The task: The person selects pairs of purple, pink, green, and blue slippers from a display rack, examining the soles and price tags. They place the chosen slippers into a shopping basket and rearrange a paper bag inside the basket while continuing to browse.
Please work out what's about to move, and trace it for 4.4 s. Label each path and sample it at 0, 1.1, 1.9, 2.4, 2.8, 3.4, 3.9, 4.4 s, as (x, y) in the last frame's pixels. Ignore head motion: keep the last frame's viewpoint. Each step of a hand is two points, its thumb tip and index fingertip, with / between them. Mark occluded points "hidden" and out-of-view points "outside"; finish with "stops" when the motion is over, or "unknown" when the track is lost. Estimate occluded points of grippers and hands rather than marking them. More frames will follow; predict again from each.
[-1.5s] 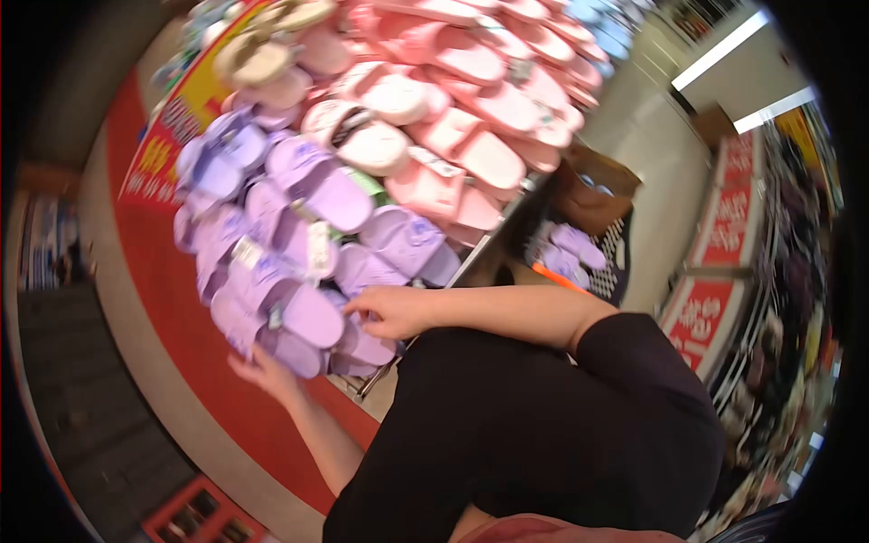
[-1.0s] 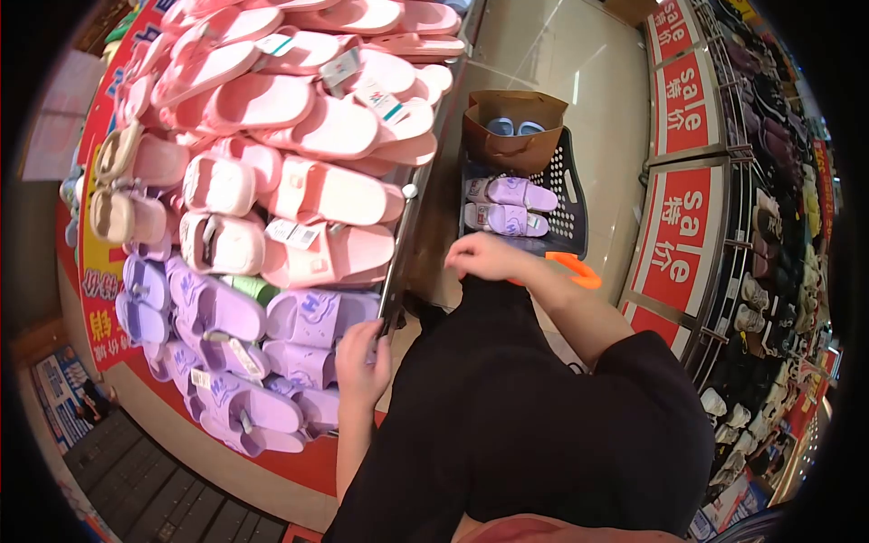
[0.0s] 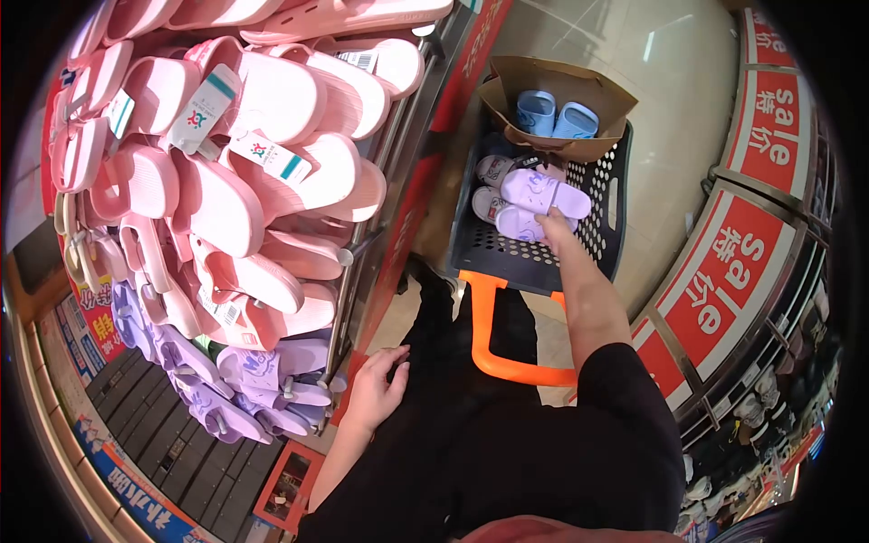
pair of purple slippers: (538, 204) (219, 437) (160, 352) (154, 361) (151, 355) stops
black shopping basket with orange handle: (543, 214) (543, 214) (543, 214) (543, 226) (546, 223) (540, 217) (543, 215) (560, 206)
left hand: (405, 366)/(406, 349) (246, 456)/(228, 428) (162, 374)/(148, 370) (174, 370)/(153, 367) (182, 376)/(157, 368) (186, 397)/(157, 396) (306, 438)/(294, 429) (466, 389)/(484, 360)
right hand: (537, 216)/(547, 208) (238, 504)/(218, 453) (297, 450)/(287, 436) (454, 378)/(467, 348) (458, 361)/(474, 340) (461, 361)/(476, 340) (493, 368)/(525, 364) (491, 347)/(531, 337)

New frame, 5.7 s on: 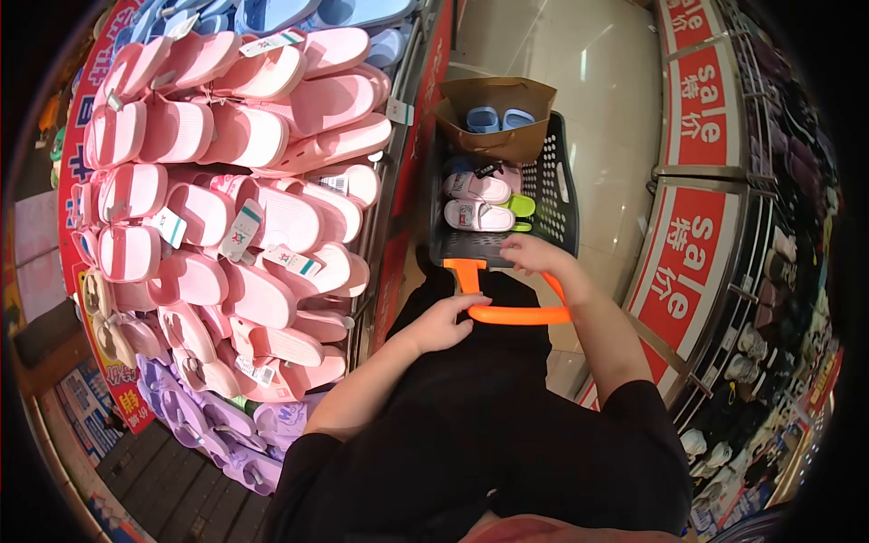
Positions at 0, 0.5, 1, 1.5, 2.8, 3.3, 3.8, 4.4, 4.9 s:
pair of pale pink printed slippers: (478, 201) (481, 211) (478, 213) (488, 235) (178, 324) (168, 333) (172, 347) stops
black shopping basket with orange handle: (505, 197) (483, 172) (496, 181) (522, 207) (505, 225) (505, 225) (505, 225) (513, 171) (498, 167)
left hand: (474, 324)/(490, 303) (478, 308)/(484, 293) (484, 303)/(488, 296) (505, 339)/(466, 269) (172, 395)/(161, 383) (172, 384)/(160, 387) (339, 367)/(338, 355) (502, 316)/(503, 288) (497, 319)/(497, 282)
right hand: (503, 254)/(504, 250) (469, 214)/(470, 216) (482, 196)/(484, 202) (508, 265)/(512, 269) (173, 356)/(177, 338) (181, 363)/(185, 332) (450, 300)/(456, 305) (522, 213)/(523, 205) (490, 184)/(495, 178)

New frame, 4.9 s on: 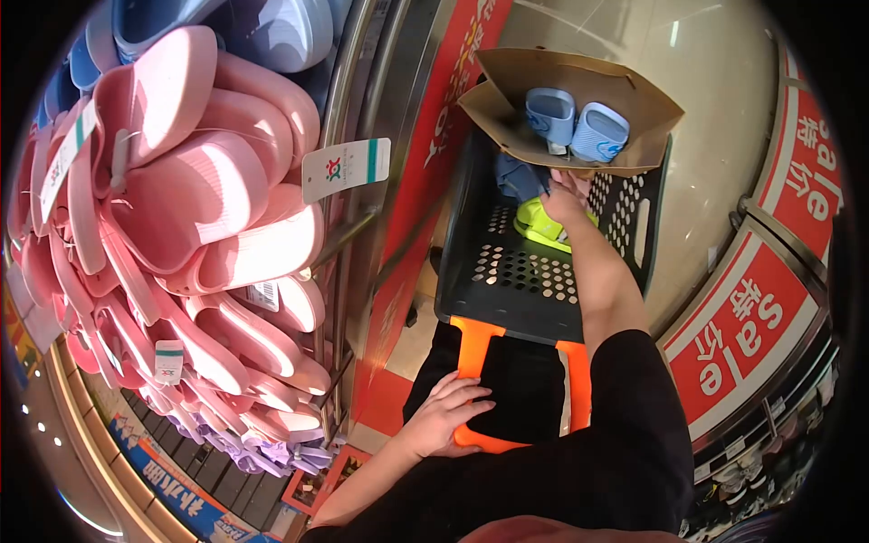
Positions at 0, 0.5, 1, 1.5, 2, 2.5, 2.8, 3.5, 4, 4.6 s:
pair of pink bear slippers: (569, 185) (573, 180) (563, 240) (544, 268) (553, 294) (578, 342) (569, 372) outside (267, 527) (262, 493)
black shopping basket with orange handle: (550, 233) (552, 238) (551, 249) (551, 245) (549, 246) (548, 243) (553, 232) (575, 215) (561, 218) (561, 218)
left hand: (478, 446)/(493, 405) (478, 446)/(494, 411) (480, 449)/(491, 417) (483, 451)/(488, 427) (483, 448)/(474, 436) (481, 445)/(480, 437) (481, 444)/(482, 433) (456, 536)/(460, 490) outside/(252, 518) (251, 509)/(238, 486)
right hand: (545, 193)/(554, 182) (580, 206)/(572, 199) (572, 264)/(568, 262) (551, 294)/(547, 293) (571, 320)/(570, 319) (589, 344)/(585, 342) (581, 383)/(576, 378) outside outside (255, 535)/(249, 495)

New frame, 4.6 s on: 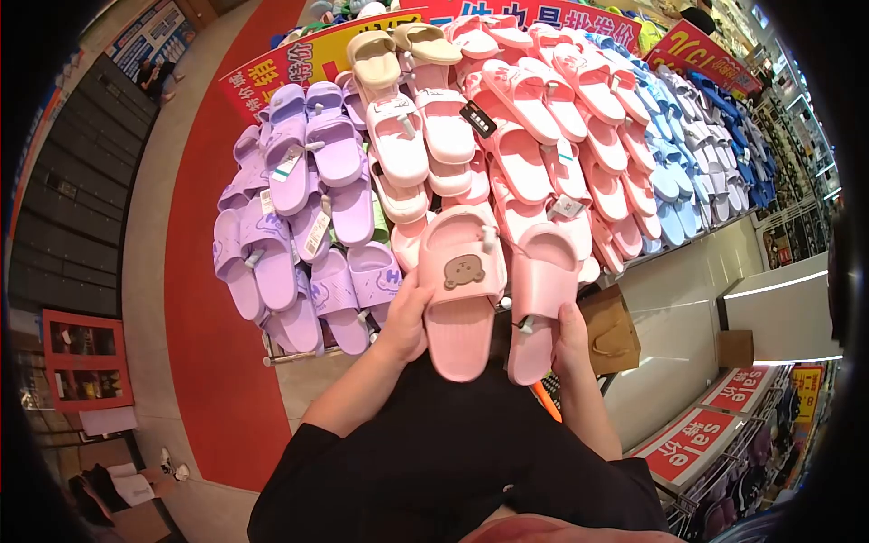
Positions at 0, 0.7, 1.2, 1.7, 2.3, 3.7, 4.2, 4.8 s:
pair of pink bear slippers: (494, 292) (412, 88) (417, 87) stops
brown paper bag: (610, 330) (610, 330) (610, 330) (610, 330) (610, 330) (556, 366) (560, 367) (616, 332)
left hand: (433, 285)/(444, 259) (361, 97)/(353, 83) (426, 119)/(381, 90) (404, 217)/(379, 183) (530, 337)/(540, 329) (561, 359)/(568, 356) (572, 349)/(577, 351) (637, 318)/(645, 315)
right hand: (572, 299)/(550, 282) (479, 67)/(486, 60) (461, 147)/(478, 111) (469, 147)/(468, 116) (559, 373)/(556, 366) (595, 390)/(591, 387) (608, 375)/(606, 373) (588, 402)/(585, 399)

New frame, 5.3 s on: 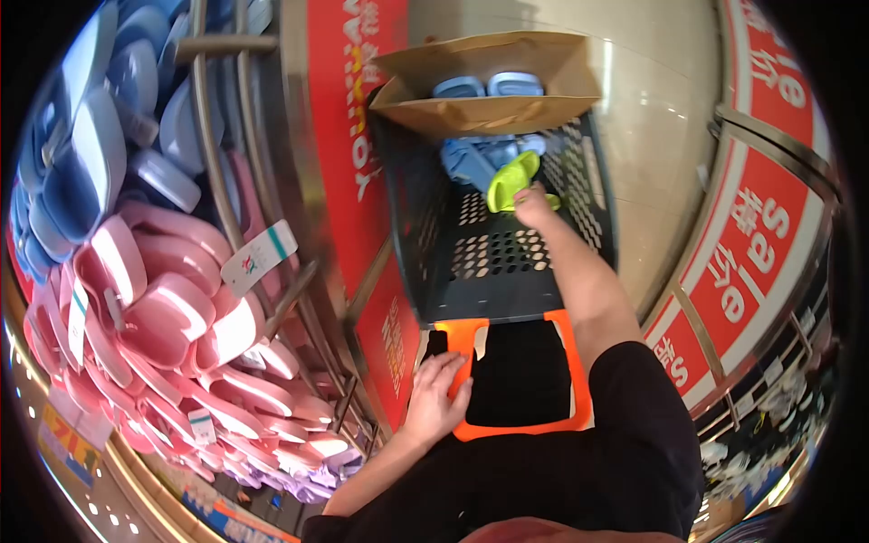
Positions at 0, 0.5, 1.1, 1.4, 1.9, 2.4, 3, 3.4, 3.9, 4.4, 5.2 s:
pair of lime green slippers: (517, 185) (517, 194) (454, 371) (365, 463) (306, 482) (309, 468) (294, 478) (173, 485) (145, 424) (150, 440) (150, 443)
black shopping basket with orange handle: (500, 214) (503, 209) (517, 204) (517, 204) (517, 204) (517, 204) (517, 204) (517, 204) (517, 204) (518, 214) (515, 189)
left hand: (470, 385)/(466, 362) (465, 393)/(464, 372) (438, 473)/(402, 407) outside/(343, 518) (292, 538)/(282, 527) (299, 511)/(289, 499) (314, 526)/(293, 505) (201, 517)/(193, 508) (174, 468)/(171, 459) (150, 451)/(140, 450) (232, 508)/(213, 515)
right hand: (517, 206)/(519, 203) (506, 206)/(502, 206) (472, 524)/(452, 512) outside (302, 540)/(296, 517) (295, 514)/(301, 506) (299, 523)/(281, 503) (176, 528)/(163, 506) (300, 503)/(279, 493) (440, 474)/(433, 468) (460, 451)/(484, 449)

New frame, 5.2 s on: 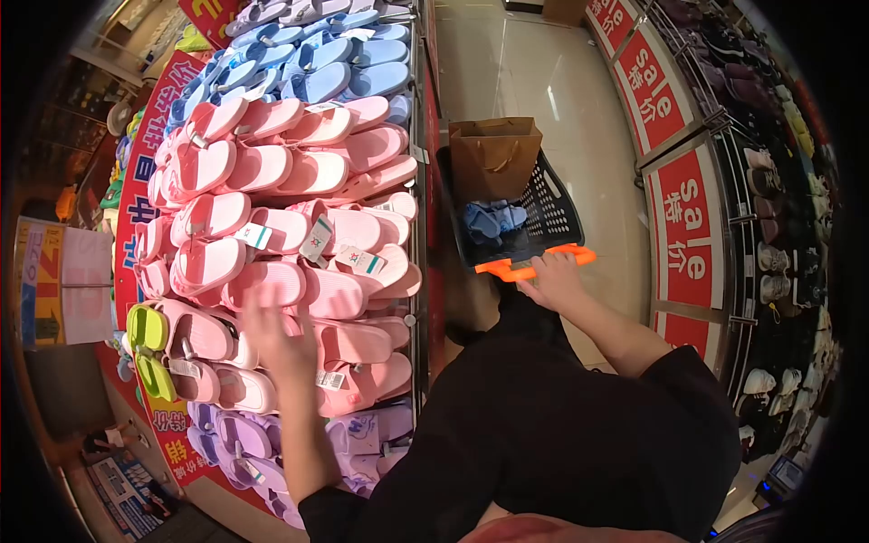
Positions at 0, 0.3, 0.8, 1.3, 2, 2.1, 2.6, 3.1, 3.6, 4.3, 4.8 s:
brown paper bag: (493, 159) (493, 159) (493, 159) (493, 159) (493, 159) (493, 159) (493, 159) (483, 57) (489, 81) (502, 102) (509, 108)
black shopping basket with orange handle: (513, 210) (510, 201) (502, 201) (496, 160) (487, 100) (486, 93) (483, 83) (482, 77) (483, 79) stops
left hand: (297, 308)/(279, 284) (508, 297)/(513, 262) (542, 249)/(528, 238) (531, 177)/(513, 167) (505, 70)/(492, 61) (502, 60)/(491, 53) (490, 40)/(483, 35) (479, 28)/(475, 27) (478, 21)/(473, 29) (479, 32)/(477, 36) (478, 35)/(476, 37)
right hand: (525, 283)/(541, 269) (517, 268)/(532, 254) (544, 256)/(552, 243) (534, 183)/(538, 175) (509, 77)/(515, 75) (506, 67)/(511, 65) (496, 37)/(489, 40) (486, 21)/(484, 12) (493, 38)/(494, 41) (483, 45)/(487, 53) (478, 50)/(484, 61)

